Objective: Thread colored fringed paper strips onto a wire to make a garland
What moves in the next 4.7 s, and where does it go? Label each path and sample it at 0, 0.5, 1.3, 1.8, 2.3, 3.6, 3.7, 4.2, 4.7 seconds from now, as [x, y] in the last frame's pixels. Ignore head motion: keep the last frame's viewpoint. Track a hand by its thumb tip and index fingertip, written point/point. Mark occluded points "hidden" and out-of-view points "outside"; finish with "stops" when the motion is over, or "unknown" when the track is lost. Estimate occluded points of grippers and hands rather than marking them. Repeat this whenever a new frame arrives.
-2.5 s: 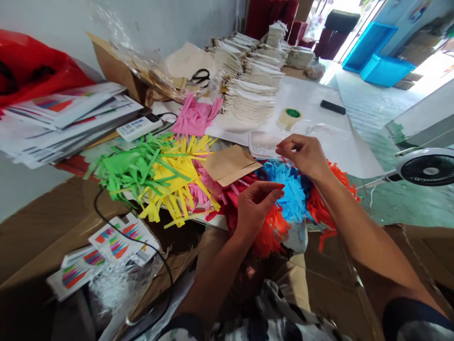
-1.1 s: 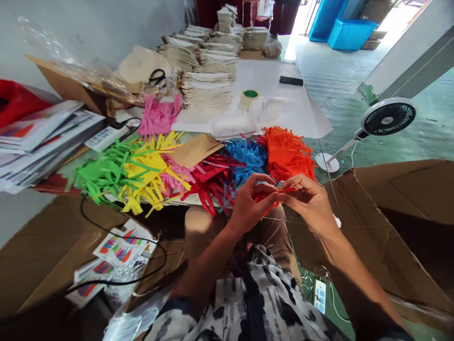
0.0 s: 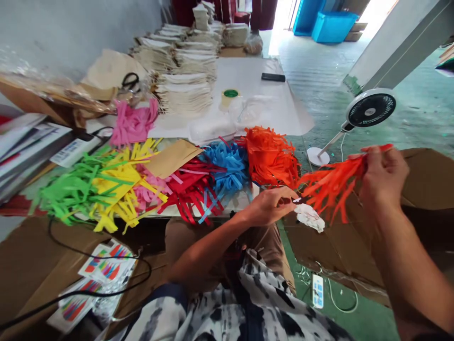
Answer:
orange fringed paper strip: hidden hidden hidden hidden hidden hidden hidden [256, 147] [272, 140]
left hand: [298, 207]/[297, 206] [253, 155]/[246, 149] [247, 150]/[242, 148] [247, 152]/[244, 146] [246, 150]/[247, 144] [246, 147]/[241, 144] [245, 147]/[242, 144] [247, 147]/[242, 144] [243, 152]/[241, 146]
right hand: [373, 144]/[361, 150] [276, 167]/[272, 163] [251, 155]/[251, 151] [258, 153]/[255, 149] [260, 149]/[257, 150] [251, 187]/[247, 193] [251, 162]/[246, 163] [258, 151]/[254, 151] [287, 127]/[289, 127]

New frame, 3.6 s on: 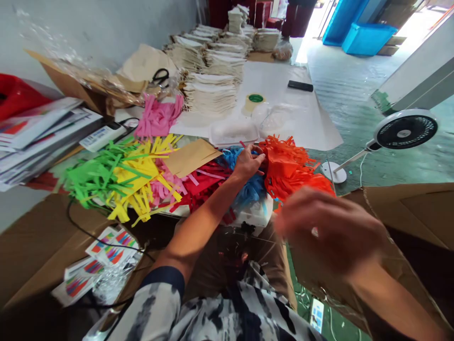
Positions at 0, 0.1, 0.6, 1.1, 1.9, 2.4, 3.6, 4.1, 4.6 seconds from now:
orange fringed paper strip: hidden hidden [279, 158] [297, 152] [305, 147] hidden [257, 223] [252, 238] [248, 233]
left hand: [267, 156]/[263, 152] [266, 157]/[263, 153] [268, 156]/[264, 153] [262, 161]/[263, 154] [279, 172]/[288, 160] [279, 171]/[283, 162] [245, 228]/[247, 229] [243, 256]/[263, 246] [205, 263]/[206, 212]
right hand: [280, 208]/[274, 212] [276, 176]/[269, 176] [280, 162]/[275, 162] [316, 141]/[318, 142] [326, 128]/[330, 131] unknown

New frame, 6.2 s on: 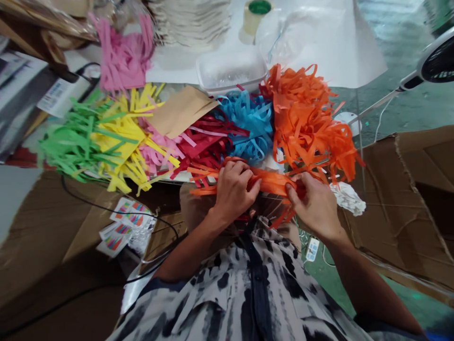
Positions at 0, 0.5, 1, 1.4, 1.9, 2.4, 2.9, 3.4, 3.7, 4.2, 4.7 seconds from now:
orange fringed paper strip: [271, 183] [270, 182] [277, 183] [280, 187] [268, 183] [281, 188] [274, 185] [274, 184] [284, 185] stops
left hand: [258, 179]/[253, 184] [259, 179]/[251, 183] [268, 187]/[278, 181] [271, 203]/[283, 196] [245, 191]/[248, 191] [272, 199]/[280, 193] [262, 182]/[255, 185] [262, 178]/[254, 180] [271, 185]/[277, 185] [254, 189]/[269, 190] [275, 190]/[275, 188]
right hand: [288, 186]/[292, 187] [286, 180]/[292, 186] [287, 180]/[291, 182] [332, 207]/[323, 191] [289, 207]/[282, 194] [291, 202]/[285, 193] [292, 186]/[296, 191] [290, 184]/[294, 188] [305, 184]/[305, 180] [292, 201]/[287, 193] [287, 193]/[285, 187]

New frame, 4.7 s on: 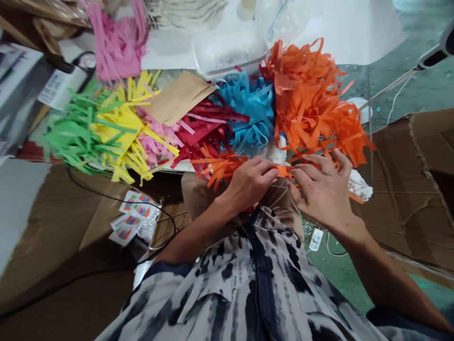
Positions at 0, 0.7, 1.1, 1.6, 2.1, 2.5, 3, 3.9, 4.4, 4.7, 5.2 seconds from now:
orange fringed paper strip: [282, 171] [276, 167] [274, 167] [268, 166] [277, 165] [277, 165] [278, 165] [269, 199] [259, 196] [255, 191] [232, 171]
left hand: [276, 176]/[277, 175] [265, 165]/[259, 165] [263, 161]/[260, 159] [244, 165]/[250, 167] [270, 165]/[266, 165] [268, 163]/[260, 162] [272, 170]/[275, 170] [292, 188]/[293, 186] [294, 171]/[281, 172] [288, 162]/[277, 162] [239, 128]/[241, 133]
right hand: [289, 180]/[287, 174] [292, 169]/[296, 172] [291, 168]/[293, 166] [302, 178]/[293, 173] [287, 169]/[288, 168] [292, 166]/[294, 170] [289, 174]/[281, 171] [305, 182]/[297, 177] [285, 157]/[285, 157] [278, 152]/[277, 154] [248, 43]/[247, 51]

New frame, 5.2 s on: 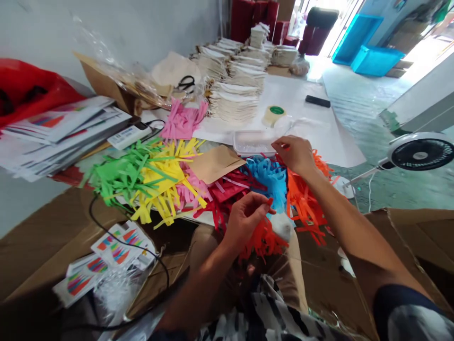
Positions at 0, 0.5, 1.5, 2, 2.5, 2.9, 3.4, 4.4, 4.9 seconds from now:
orange fringed paper strip: [262, 237] [252, 227] [270, 260] [273, 259] [279, 257] [305, 263] [371, 222] hidden hidden
left hand: [274, 205]/[270, 206] [259, 201]/[259, 207] [288, 257]/[288, 258] [296, 262]/[289, 241] [302, 261]/[298, 252] [308, 267]/[304, 279] [320, 223]/[331, 211] [307, 218]/[319, 210] [281, 216]/[282, 217]
right hand: [275, 147]/[272, 149] [264, 142]/[263, 141] [300, 255]/[298, 258] [304, 252]/[304, 249] [305, 253]/[304, 258] [321, 263]/[316, 259] [404, 188]/[391, 176] [338, 211]/[324, 209] [316, 214]/[307, 215]

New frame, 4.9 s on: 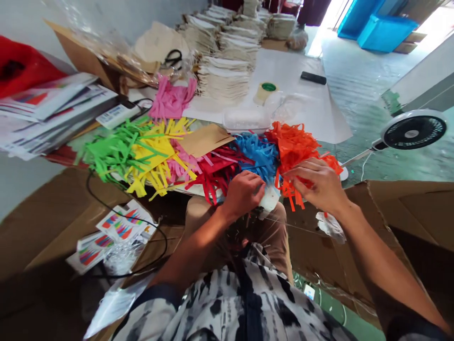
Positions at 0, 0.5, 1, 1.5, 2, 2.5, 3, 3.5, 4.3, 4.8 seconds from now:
blue fringed paper strip: hidden hidden [252, 156] [252, 159] [249, 159] [259, 164] [259, 164] [252, 159] [255, 152] [262, 122]
left hand: [265, 186]/[266, 188] [247, 162]/[250, 161] [247, 157]/[248, 157] [248, 163]/[252, 155] [235, 156]/[245, 149] [247, 173]/[258, 150] [234, 149]/[242, 141] [247, 173]/[252, 164] [241, 155]/[249, 147] [246, 148]/[245, 151]

